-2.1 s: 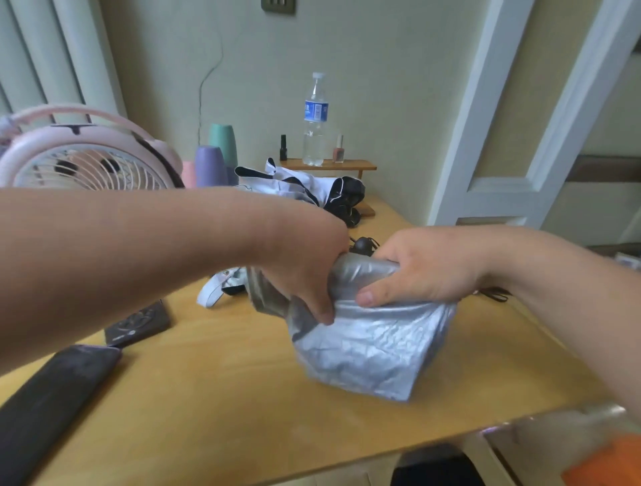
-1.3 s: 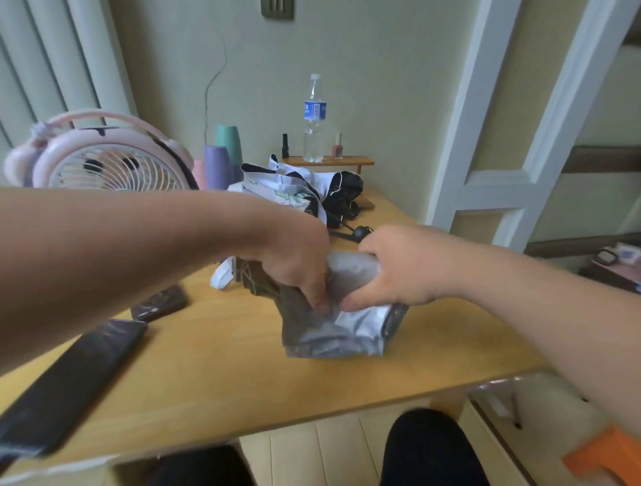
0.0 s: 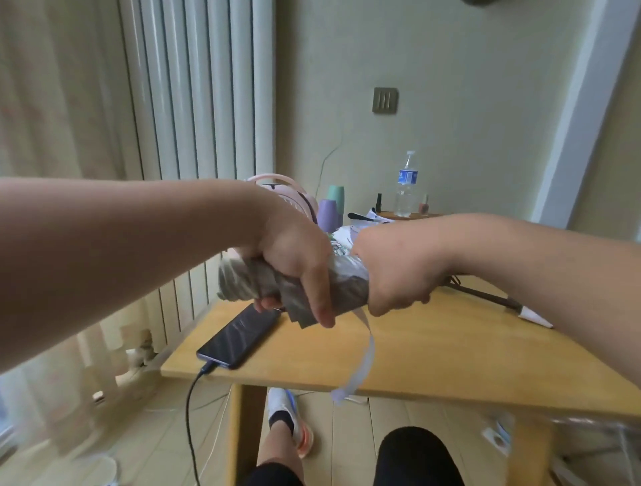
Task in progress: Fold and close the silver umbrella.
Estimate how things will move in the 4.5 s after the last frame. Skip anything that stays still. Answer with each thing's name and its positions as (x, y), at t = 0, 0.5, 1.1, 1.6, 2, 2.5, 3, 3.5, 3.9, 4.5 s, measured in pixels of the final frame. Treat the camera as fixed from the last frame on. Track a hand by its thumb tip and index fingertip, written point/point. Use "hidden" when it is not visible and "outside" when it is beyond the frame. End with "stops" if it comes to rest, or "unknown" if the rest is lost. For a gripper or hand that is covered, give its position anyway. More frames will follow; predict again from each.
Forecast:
silver umbrella: (325, 281) (327, 296) (341, 322) (359, 297) (380, 335) (365, 362) (376, 378) (375, 385) (377, 396) (382, 380)
left hand: (325, 331)/(291, 311) (316, 344)/(297, 322) (331, 348)/(333, 337) (343, 314)/(348, 304) (378, 355)/(380, 341) (394, 422)/(367, 428) (374, 414)/(373, 393) (377, 421)/(371, 405) (404, 452)/(399, 446) (409, 435)/(390, 376)
right hand: (379, 300)/(391, 295) (380, 302)/(390, 296) (372, 321)/(392, 310) (420, 304)/(417, 314) (387, 325)/(398, 368) (390, 377)/(432, 391) (417, 384)/(401, 399) (395, 412)/(388, 419) (390, 390)/(397, 411) (393, 367)/(391, 389)

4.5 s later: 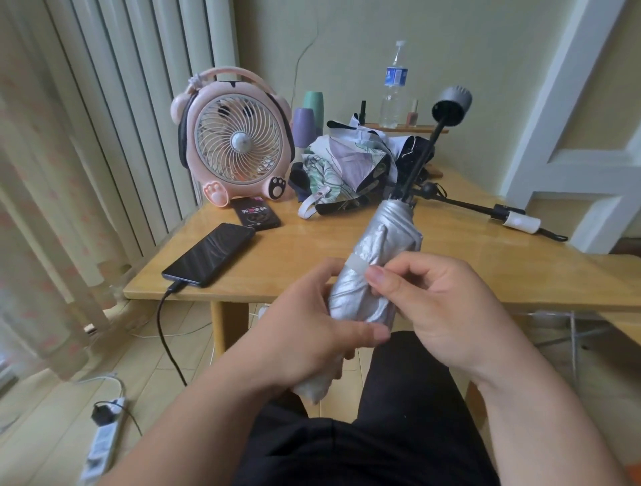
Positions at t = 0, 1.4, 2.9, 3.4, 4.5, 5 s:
silver umbrella: (361, 281) (366, 313) (364, 371) (355, 376) (349, 352) (368, 354)
left hand: (388, 332)/(370, 278) (383, 357)/(378, 321) (360, 377)/(394, 342) (363, 405)/(382, 373) (374, 314)/(385, 361) (401, 420)/(384, 408)
right hand: (371, 264)/(369, 289) (375, 271)/(381, 289) (360, 324)/(379, 346) (367, 357)/(376, 370) (355, 330)/(378, 329) (363, 272)/(368, 298)

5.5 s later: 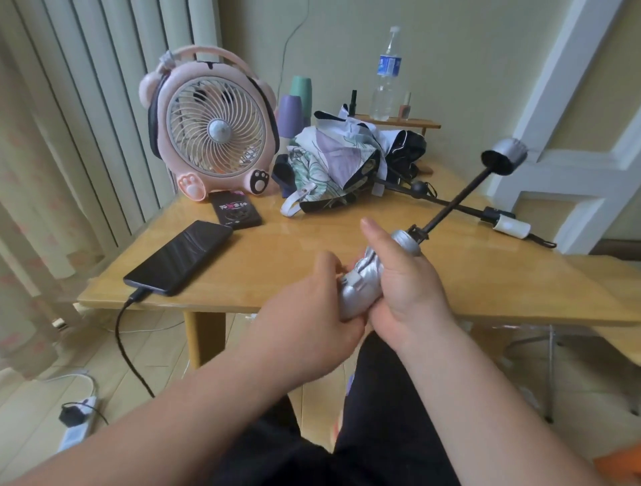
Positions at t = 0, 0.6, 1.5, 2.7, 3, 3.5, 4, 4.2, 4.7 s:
silver umbrella: (363, 286) (392, 181) (368, 94) (360, 86) (360, 94) (364, 100) (371, 112) (385, 131) (386, 121)
left hand: (363, 311)/(345, 278) (374, 231)/(363, 229) (407, 123)/(391, 142) (396, 125)/(388, 129) (395, 130)/(388, 134) (404, 135)/(399, 131) (385, 195)/(378, 194) (392, 211)/(388, 202) (374, 135)/(352, 111)
right hand: (355, 220)/(365, 248) (381, 218)/(398, 203) outside (350, 70)/(362, 94) (357, 74)/(370, 95) (359, 85)/(376, 100) (363, 86)/(379, 105) (389, 114)/(398, 118) (403, 185)/(401, 176)

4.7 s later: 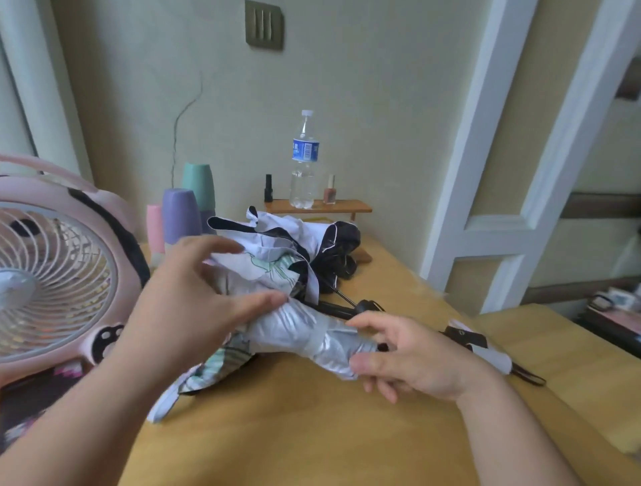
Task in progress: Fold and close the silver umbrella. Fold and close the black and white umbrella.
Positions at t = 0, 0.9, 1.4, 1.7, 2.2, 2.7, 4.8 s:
silver umbrella: (301, 329) (423, 298) stops
black and white umbrella: (311, 243) (311, 243) (294, 234) (328, 175) (361, 226) (314, 246) (463, 200)
left hand: (287, 298)/(248, 254) (323, 375)/(322, 375) (321, 384)/(319, 381) (310, 375)/(311, 371) (231, 240)/(230, 239) (288, 296)/(274, 236) (371, 95)/(346, 121)
right hand: (346, 365)/(340, 336) (371, 294)/(370, 290) (360, 273)/(361, 282) (393, 267)/(400, 271) (452, 317)/(455, 324) (459, 310)/(462, 322) (597, 266)/(595, 280)

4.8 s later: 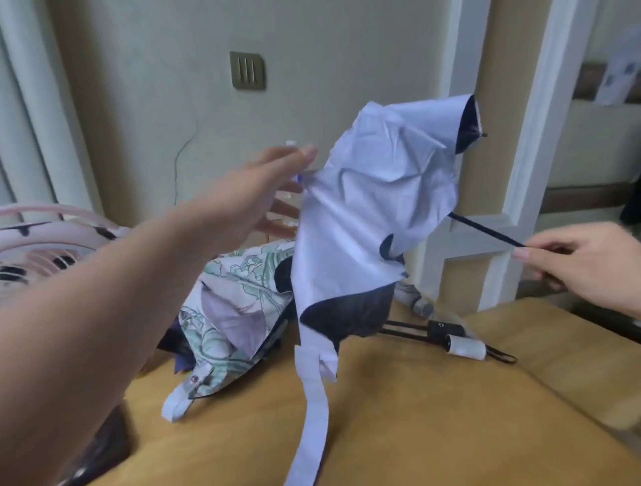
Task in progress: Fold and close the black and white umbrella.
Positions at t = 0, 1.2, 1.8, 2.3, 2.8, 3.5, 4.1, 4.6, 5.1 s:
black and white umbrella: (371, 215) (363, 283) (351, 339) (388, 393) (382, 409) (384, 389) (377, 392) (372, 384) (366, 394)
right hand: (513, 252)/(513, 262) (475, 164)/(480, 190) (404, 277)/(397, 271) (401, 335)/(384, 340) (383, 338)/(375, 332) (419, 347)/(410, 305) (330, 318)/(383, 321) (370, 300)/(384, 295) (384, 348)/(379, 349)

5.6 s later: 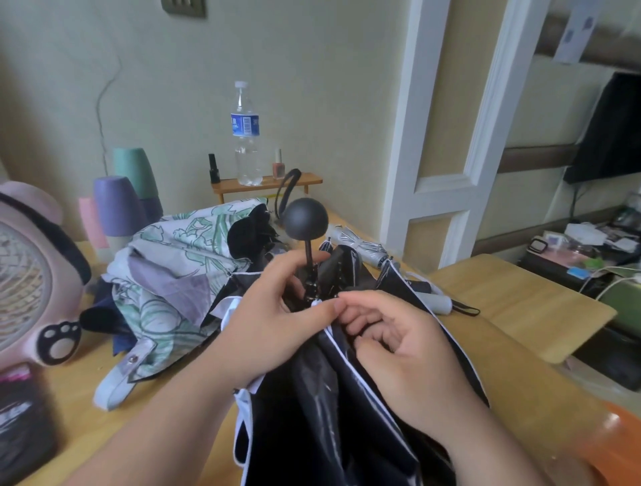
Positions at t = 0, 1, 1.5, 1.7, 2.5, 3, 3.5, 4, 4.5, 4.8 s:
black and white umbrella: (335, 361) (330, 378) (337, 377) (338, 378) (338, 387) (343, 374) (342, 369) (351, 376) (353, 363) (365, 293)
left hand: (342, 306)/(332, 261) (343, 328)/(328, 318) (347, 315)/(348, 291) (349, 321)/(347, 291) (345, 321)/(342, 317) (355, 349)/(325, 245) (368, 342)/(315, 232) (361, 346)/(353, 307) (323, 295)/(325, 297) (282, 249)/(259, 295)
right hand: (364, 343)/(332, 300) (346, 302)/(338, 296) (386, 298)/(381, 286) (386, 306)/(384, 293) (403, 353)/(409, 341) (338, 293)/(339, 287) (286, 317)/(311, 287) (297, 275)/(325, 254) (328, 273)/(343, 293) (382, 221)/(405, 236)

